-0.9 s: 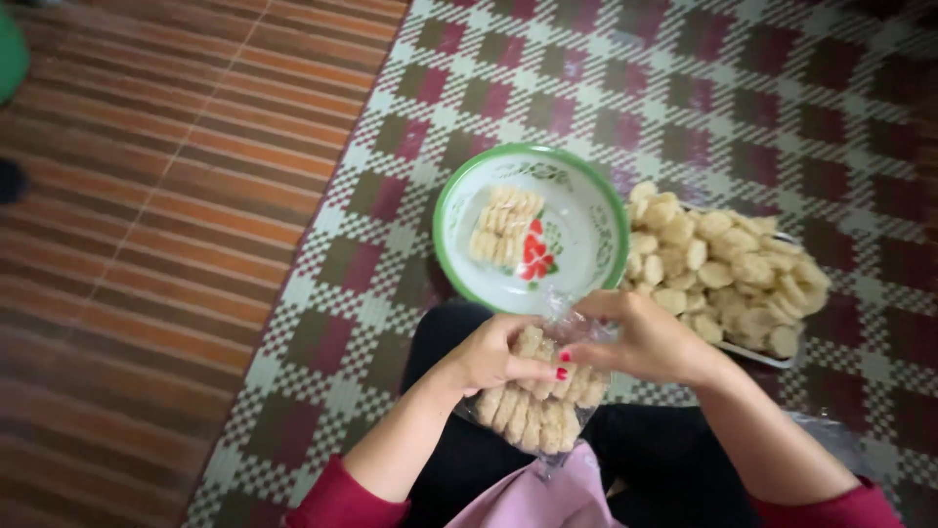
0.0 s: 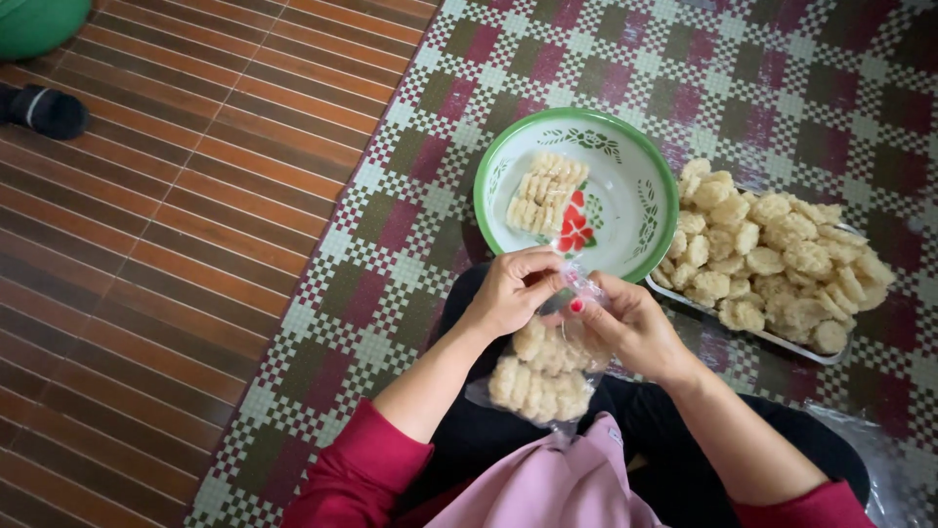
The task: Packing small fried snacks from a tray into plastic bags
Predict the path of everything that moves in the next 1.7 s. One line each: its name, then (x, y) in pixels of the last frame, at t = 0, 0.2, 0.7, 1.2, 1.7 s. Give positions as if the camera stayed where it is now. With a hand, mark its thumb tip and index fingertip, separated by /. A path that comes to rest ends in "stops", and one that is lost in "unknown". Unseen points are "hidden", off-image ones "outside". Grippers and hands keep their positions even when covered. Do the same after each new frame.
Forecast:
left hand: (575, 280)/(566, 290) (572, 278)/(563, 289) (555, 282)/(549, 295) (559, 284)/(555, 295) (567, 294)/(570, 299)
right hand: (568, 307)/(574, 321) (562, 319)/(565, 329) (573, 328)/(576, 329) (571, 333)/(592, 347) (593, 348)/(599, 356)

